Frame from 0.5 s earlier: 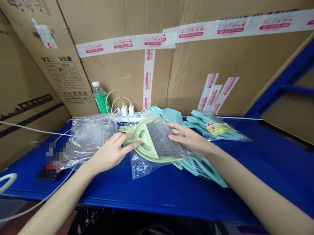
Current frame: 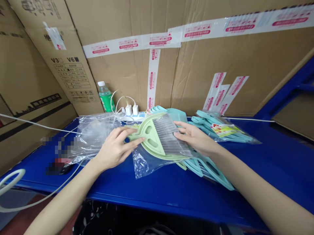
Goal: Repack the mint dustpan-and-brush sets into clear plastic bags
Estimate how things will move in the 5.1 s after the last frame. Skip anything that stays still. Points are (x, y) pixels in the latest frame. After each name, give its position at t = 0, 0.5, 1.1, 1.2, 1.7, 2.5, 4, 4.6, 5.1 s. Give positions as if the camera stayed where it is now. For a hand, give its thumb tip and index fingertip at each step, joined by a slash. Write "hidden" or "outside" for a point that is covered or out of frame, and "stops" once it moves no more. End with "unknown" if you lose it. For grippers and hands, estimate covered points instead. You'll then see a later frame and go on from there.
green brush with grey bristles: (159, 136) (170, 123) (166, 127) (168, 127) (181, 122) (229, 163) (212, 155) (201, 153) (199, 152)
green dustpan: (158, 148) (169, 114) (165, 116) (168, 115) (179, 112) (177, 113) (184, 118) stops
clear plastic bag: (157, 150) (103, 136) (97, 134) stops
yellow label card: (227, 131) (227, 131) (227, 131) (227, 131) (227, 131) (227, 131) hidden (144, 131) (143, 128)
left hand: (135, 144)/(145, 139) (90, 125)/(97, 127) (144, 135)/(144, 117) (152, 131)/(155, 117) (162, 127)/(168, 109) (167, 111)/(164, 104) (228, 121)/(229, 124) (129, 134)/(142, 138) (157, 152)/(163, 134)
right hand: (170, 133)/(164, 122) (184, 121)/(180, 113) (181, 125)/(175, 114) (186, 121)/(181, 110) (174, 140)/(179, 141) (237, 170)/(232, 177) (207, 162)/(196, 145) (196, 158)/(185, 143) (192, 156)/(182, 140)

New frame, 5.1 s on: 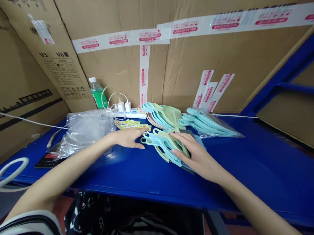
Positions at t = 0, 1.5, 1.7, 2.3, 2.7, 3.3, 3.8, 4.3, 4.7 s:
green brush with grey bristles: (181, 146) (217, 157) (220, 158) stops
mint brush with blue bristles: (206, 121) (206, 121) (216, 119) (174, 121) (142, 132) (130, 132) (134, 131) (131, 129) (131, 129)
mint dustpan: hidden hidden (212, 123) (170, 131) (145, 146) (136, 145) stops
clear plastic bag: (214, 123) (214, 123) (220, 122) (182, 126) (148, 139) (135, 139) (137, 137) stops
yellow label card: hidden hidden hidden (182, 120) (158, 133) (149, 130) stops
right hand: (172, 149)/(166, 135) (207, 154)/(195, 145) (211, 155)/(199, 147) (215, 122)/(202, 117) (160, 133)/(157, 119) (155, 142)/(156, 145) (176, 134)/(177, 137) (163, 130)/(157, 131) (156, 128)/(156, 133)

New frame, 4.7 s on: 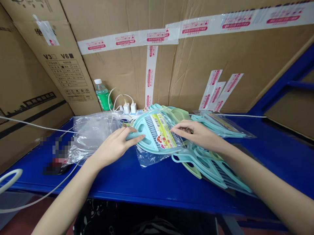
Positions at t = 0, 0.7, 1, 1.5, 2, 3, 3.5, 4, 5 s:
mint brush with blue bristles: (151, 133) (150, 133) (135, 120) (118, 110) (149, 130) (161, 132) (178, 129) (182, 131) (176, 132)
mint dustpan: (151, 147) (150, 146) (136, 130) (119, 120) (149, 143) (161, 145) (176, 141) (181, 145) (176, 146)
clear plastic bag: (157, 140) (154, 140) (141, 125) (124, 113) (150, 137) (141, 146) (99, 131) (105, 140) (98, 132)
yellow label card: (163, 131) (165, 131) (176, 113) (149, 129) hidden hidden (136, 129) stops
left hand: (127, 140)/(144, 137) (128, 139)/(143, 137) (114, 131)/(128, 125) (105, 124)/(115, 118) (123, 137)/(138, 134) (121, 136)/(132, 134) (77, 139)/(89, 138) (118, 130)/(114, 123) (160, 139)/(162, 122)
right hand: (172, 130)/(170, 135) (164, 133)/(158, 116) (173, 115)/(168, 103) (150, 122)/(144, 119) (172, 118)/(166, 116) (175, 130)/(170, 128) (196, 136)/(190, 123) (202, 136)/(197, 126) (219, 126)/(204, 119)

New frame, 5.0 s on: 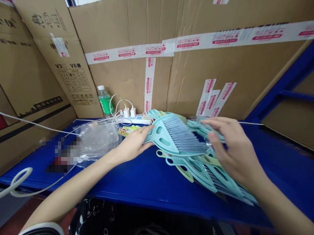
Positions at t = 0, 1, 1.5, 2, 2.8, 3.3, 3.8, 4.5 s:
mint brush with blue bristles: (171, 136) (248, 164) (251, 171) stops
mint dustpan: (169, 149) (172, 114) (180, 121) (182, 122) (180, 123) (183, 120) (176, 117) (176, 117)
mint brush with blue bristles: (212, 128) (212, 128) (212, 128) (212, 128) (212, 128) (212, 128) (215, 128) (193, 125)
mint dustpan: hidden hidden hidden hidden hidden hidden (217, 133) (196, 133)
clear plastic bag: (221, 130) (221, 130) (221, 130) (221, 130) (221, 130) (221, 130) (224, 130) (204, 129)
yellow label card: (219, 129) (219, 129) hidden hidden hidden hidden (227, 128) (208, 123)
left hand: (154, 142)/(157, 126) (160, 109)/(163, 103) (167, 116)/(172, 110) (167, 122)/(170, 117) (159, 129)/(172, 112) (159, 128)/(172, 111) (197, 128)/(198, 119) (179, 125)/(183, 110)
right hand: (204, 130)/(193, 124) (248, 174)/(240, 173) (232, 134)/(227, 136) (218, 138)/(211, 132) (219, 139)/(216, 128) (221, 134)/(215, 127) (225, 137)/(218, 126) (219, 126)/(207, 123)

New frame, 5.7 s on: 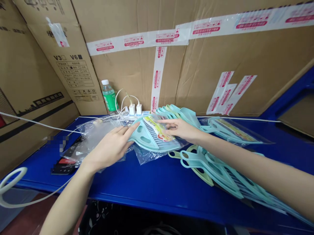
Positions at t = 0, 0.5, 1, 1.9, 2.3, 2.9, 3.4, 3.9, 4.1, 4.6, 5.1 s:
mint brush with blue bristles: (150, 134) (124, 122) (155, 136) (201, 138) (200, 144) (218, 137) outside outside outside stops
mint dustpan: (149, 146) (124, 130) (154, 149) (201, 154) (200, 162) (212, 150) (205, 110) (193, 109) (190, 109) (194, 114) (198, 118)
clear plastic bag: (155, 140) (132, 124) (156, 144) (89, 118) (107, 139) (106, 131) stops
bagged mint dustpan-and-brush set: (233, 131) (233, 131) (233, 131) (233, 131) (233, 131) (233, 131) (233, 131) (233, 131) (233, 131) (230, 126) (238, 121)
left hand: (133, 139)/(139, 122) (109, 130)/(112, 113) (133, 140)/(146, 129) (84, 131)/(92, 134) (98, 132)/(107, 131) (191, 147)/(184, 135) (187, 110)/(186, 103) (181, 102)/(179, 100) (179, 101)/(178, 99) (182, 107)/(183, 103) (185, 111)/(186, 110)
right hand: (161, 132)/(154, 122) (162, 124)/(151, 122) (167, 130)/(164, 130) (220, 138)/(213, 129) (221, 145)/(215, 136) (240, 161)/(229, 154) (313, 142)/(305, 153) (308, 159)/(299, 169) (263, 136)/(257, 141) (233, 135)/(230, 135) (245, 124)/(241, 126)

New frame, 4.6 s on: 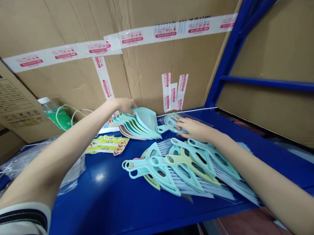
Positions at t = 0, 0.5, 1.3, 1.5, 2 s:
bagged mint dustpan-and-brush set: (178, 124) (180, 118) (164, 129) (160, 130) (113, 134)
left hand: (133, 116)/(137, 111) (135, 120)/(140, 117) (148, 138)/(155, 120) (149, 152)/(147, 130) (80, 162)/(88, 134)
right hand: (178, 133)/(177, 133) (182, 122)/(181, 124) (175, 136)/(173, 141) (164, 144)/(161, 149) (212, 159)/(205, 147)

